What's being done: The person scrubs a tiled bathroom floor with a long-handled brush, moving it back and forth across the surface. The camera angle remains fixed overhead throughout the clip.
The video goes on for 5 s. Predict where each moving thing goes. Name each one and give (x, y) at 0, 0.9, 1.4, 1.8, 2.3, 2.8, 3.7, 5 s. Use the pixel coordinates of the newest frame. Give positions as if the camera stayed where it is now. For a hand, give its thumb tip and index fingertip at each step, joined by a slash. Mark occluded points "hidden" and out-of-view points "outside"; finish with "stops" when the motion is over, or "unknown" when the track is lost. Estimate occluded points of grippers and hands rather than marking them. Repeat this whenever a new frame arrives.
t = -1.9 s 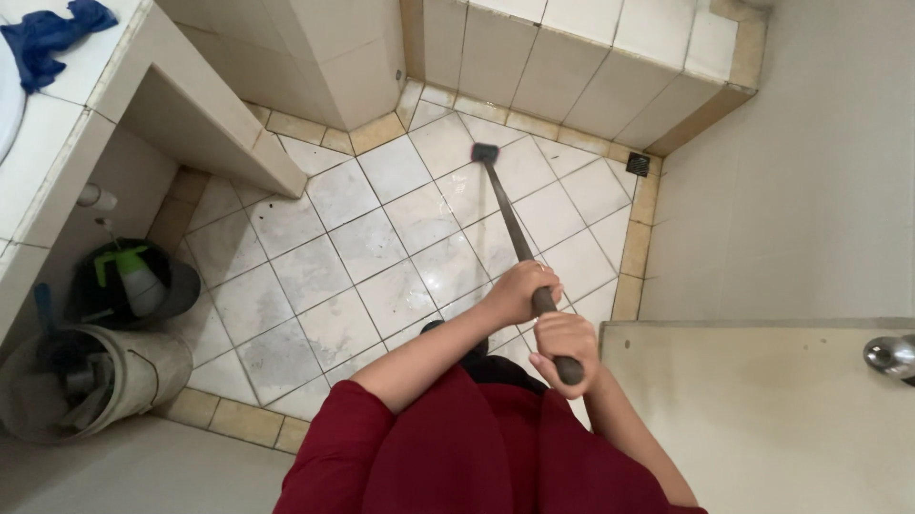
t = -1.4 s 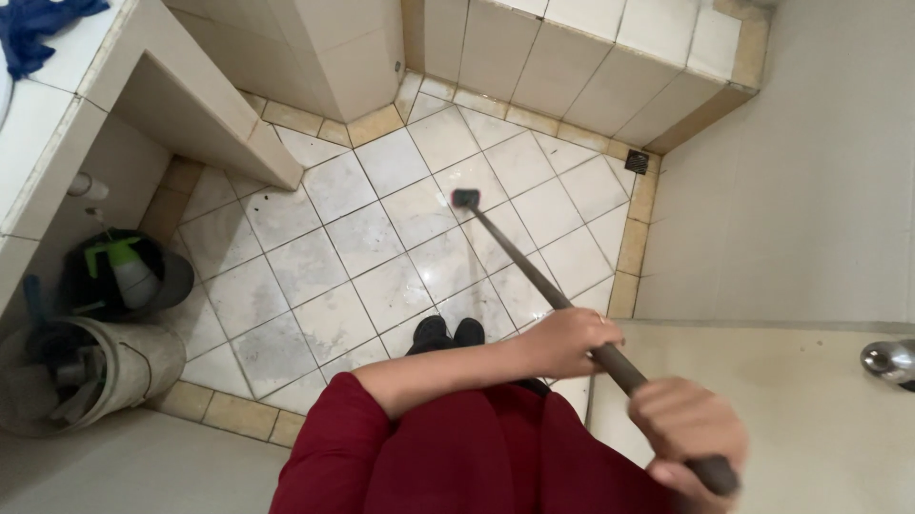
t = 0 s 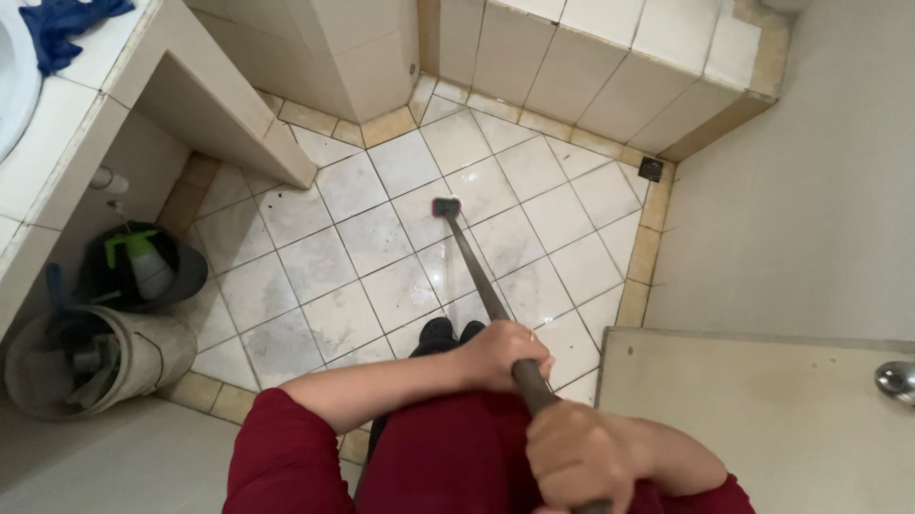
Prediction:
long-handled scrub brush: (482, 283) (490, 257) (496, 234) (498, 208) (514, 231) (508, 202) (516, 196) (546, 229)
left hand: (549, 364)/(526, 376) (552, 335)/(539, 335) (545, 307)/(532, 311) (533, 275)/(519, 282) (556, 298)/(547, 301) (541, 271)/(530, 273) (546, 266)/(533, 259) (586, 290)/(566, 293)
right hand: (529, 512)/(575, 495) (526, 433)/(559, 439) (509, 378)/(533, 393) (497, 336)/(520, 349) (528, 358)/(554, 377) (500, 326)/(527, 338) (500, 309)/(520, 323) (547, 340)/(570, 364)

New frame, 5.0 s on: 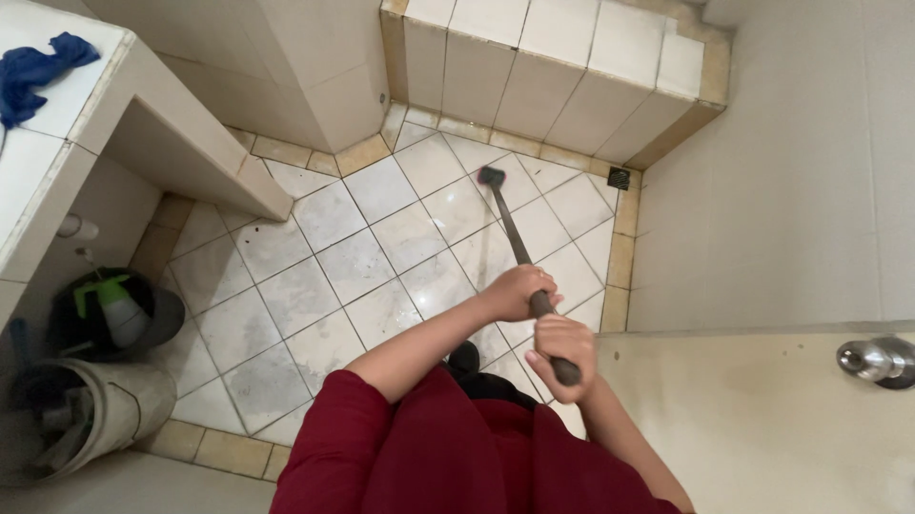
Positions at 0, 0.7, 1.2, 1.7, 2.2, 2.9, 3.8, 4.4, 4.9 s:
long-handled scrub brush: (518, 244) (529, 252) (534, 235) (551, 258) (547, 235) (517, 246) (495, 277) (461, 216) (476, 249)
left hand: (562, 299)/(544, 304) (566, 315)/(550, 314) (554, 296)/(540, 292) (579, 314)/(567, 312) (557, 297)/(545, 289) (559, 310)/(546, 310) (571, 339)/(549, 345) (497, 281)/(490, 285) (540, 285)/(528, 294)
right hand: (525, 351)/(550, 373) (528, 356)/(555, 383) (506, 330)/(525, 351) (538, 345)/(560, 377) (498, 322)/(514, 340) (531, 368)/(554, 388) (562, 431)/(604, 445) (470, 336)/(494, 346) (537, 352)/(571, 368)

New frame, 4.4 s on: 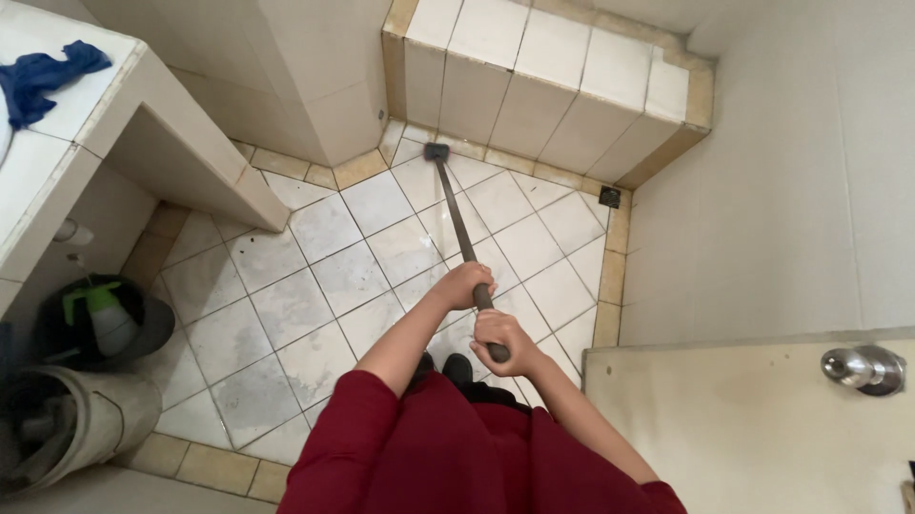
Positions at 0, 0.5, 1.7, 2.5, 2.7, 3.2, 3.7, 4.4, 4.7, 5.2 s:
long-handled scrub brush: (459, 226) (474, 256) (456, 212) (471, 226) (470, 210) (468, 214) (473, 242) (474, 242) (480, 256) (469, 219)
left hand: (492, 291)/(486, 295) (536, 294)/(524, 303) (492, 253)/(491, 254) (504, 278)/(511, 273) (499, 256)/(508, 251) (497, 269)/(501, 268) (518, 299)/(507, 304) (514, 302)/(513, 307) (524, 319)/(514, 325) (500, 281)/(497, 284)
right hand: (467, 341)/(491, 352) (534, 352)/(567, 369) (475, 291)/(501, 301) (501, 316)/(532, 325) (494, 290)/(519, 297) (493, 316)/(514, 319) (506, 351)/(534, 359) (502, 355)/(528, 365) (515, 378)/(541, 385) (483, 325)/(505, 333)

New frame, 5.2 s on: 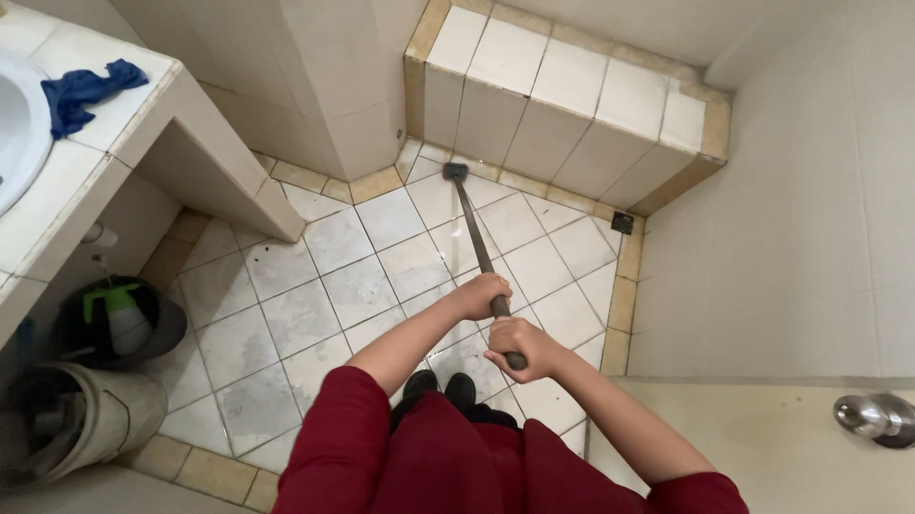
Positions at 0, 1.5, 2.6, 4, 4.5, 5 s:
long-handled scrub brush: (478, 243) (504, 291) (522, 278) (531, 305) (526, 289) (538, 311)
left hand: (506, 305)/(503, 308) (549, 354)/(536, 359) (555, 344)/(549, 350) (568, 376)/(569, 385) (552, 353)/(532, 356) (577, 390)/(561, 390)
right hand: (485, 351)/(507, 360) (520, 411)/(544, 429) (528, 388)/(555, 406) (560, 433)/(594, 450) (511, 400)/(540, 417) (550, 438)/(580, 467)

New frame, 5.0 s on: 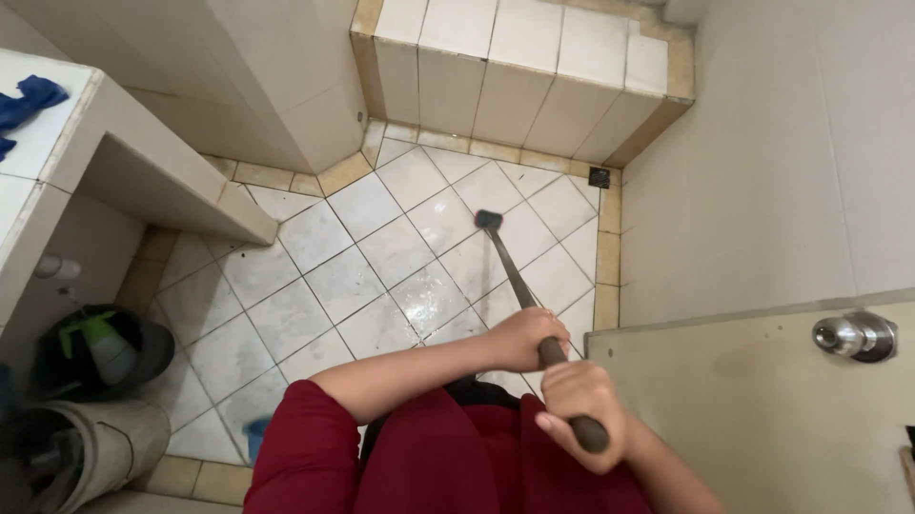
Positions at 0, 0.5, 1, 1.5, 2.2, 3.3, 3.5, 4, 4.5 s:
long-handled scrub brush: (518, 284) (517, 248) (517, 265) (498, 238) (510, 255) (522, 235) (524, 244) (527, 245) (514, 264)
left hand: (568, 356)/(552, 358) (536, 314)/(529, 316) (553, 329)/(556, 338) (522, 302)/(517, 304) (533, 317)/(535, 320) (543, 297)/(532, 297) (550, 309)/(543, 311) (548, 314)/(548, 313) (561, 335)/(553, 335)
right hand: (539, 414)/(574, 436) (501, 355)/(521, 370) (536, 389)/(569, 399) (489, 348)/(513, 360) (509, 363)/(537, 381) (501, 327)/(522, 346) (518, 343)/(540, 363) (520, 343)/(538, 365) (536, 386)/(566, 410)

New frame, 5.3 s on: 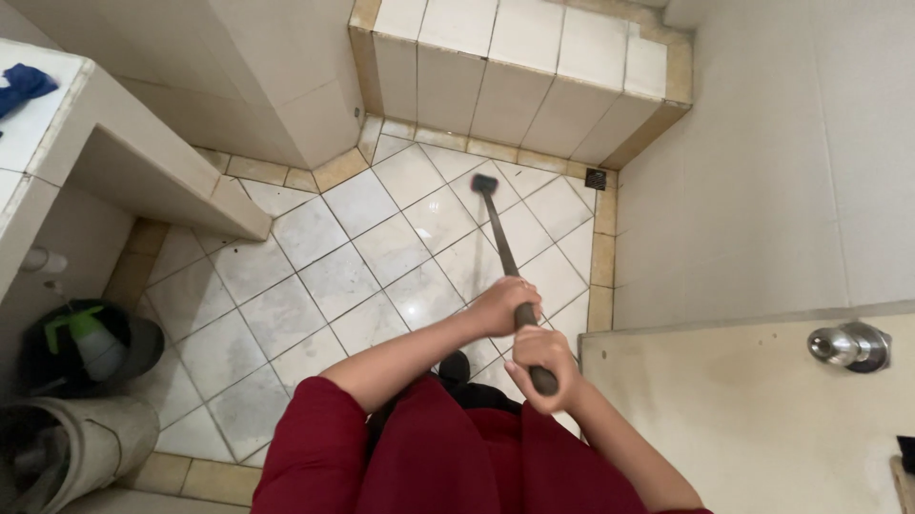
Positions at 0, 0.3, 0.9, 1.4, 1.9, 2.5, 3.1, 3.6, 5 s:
long-handled scrub brush: (506, 254) (518, 251) (526, 254) (523, 233) (547, 253) (554, 244) (555, 236) (554, 271) (566, 264)
left hand: (541, 318)/(531, 319) (544, 317)/(535, 316) (560, 318)/(550, 317) (537, 294)/(525, 296) (570, 316)/(562, 314) (577, 307)/(560, 302) (566, 300)/(555, 292) (583, 338)/(565, 339) (575, 323)/(564, 324)
right hand: (506, 361)/(532, 383) (510, 349)/(533, 372) (531, 353)/(560, 379) (491, 326)/(513, 345) (542, 340)/(569, 368) (539, 328)/(558, 354) (519, 313)/(537, 335) (549, 376)/(577, 400) (533, 344)/(549, 370)

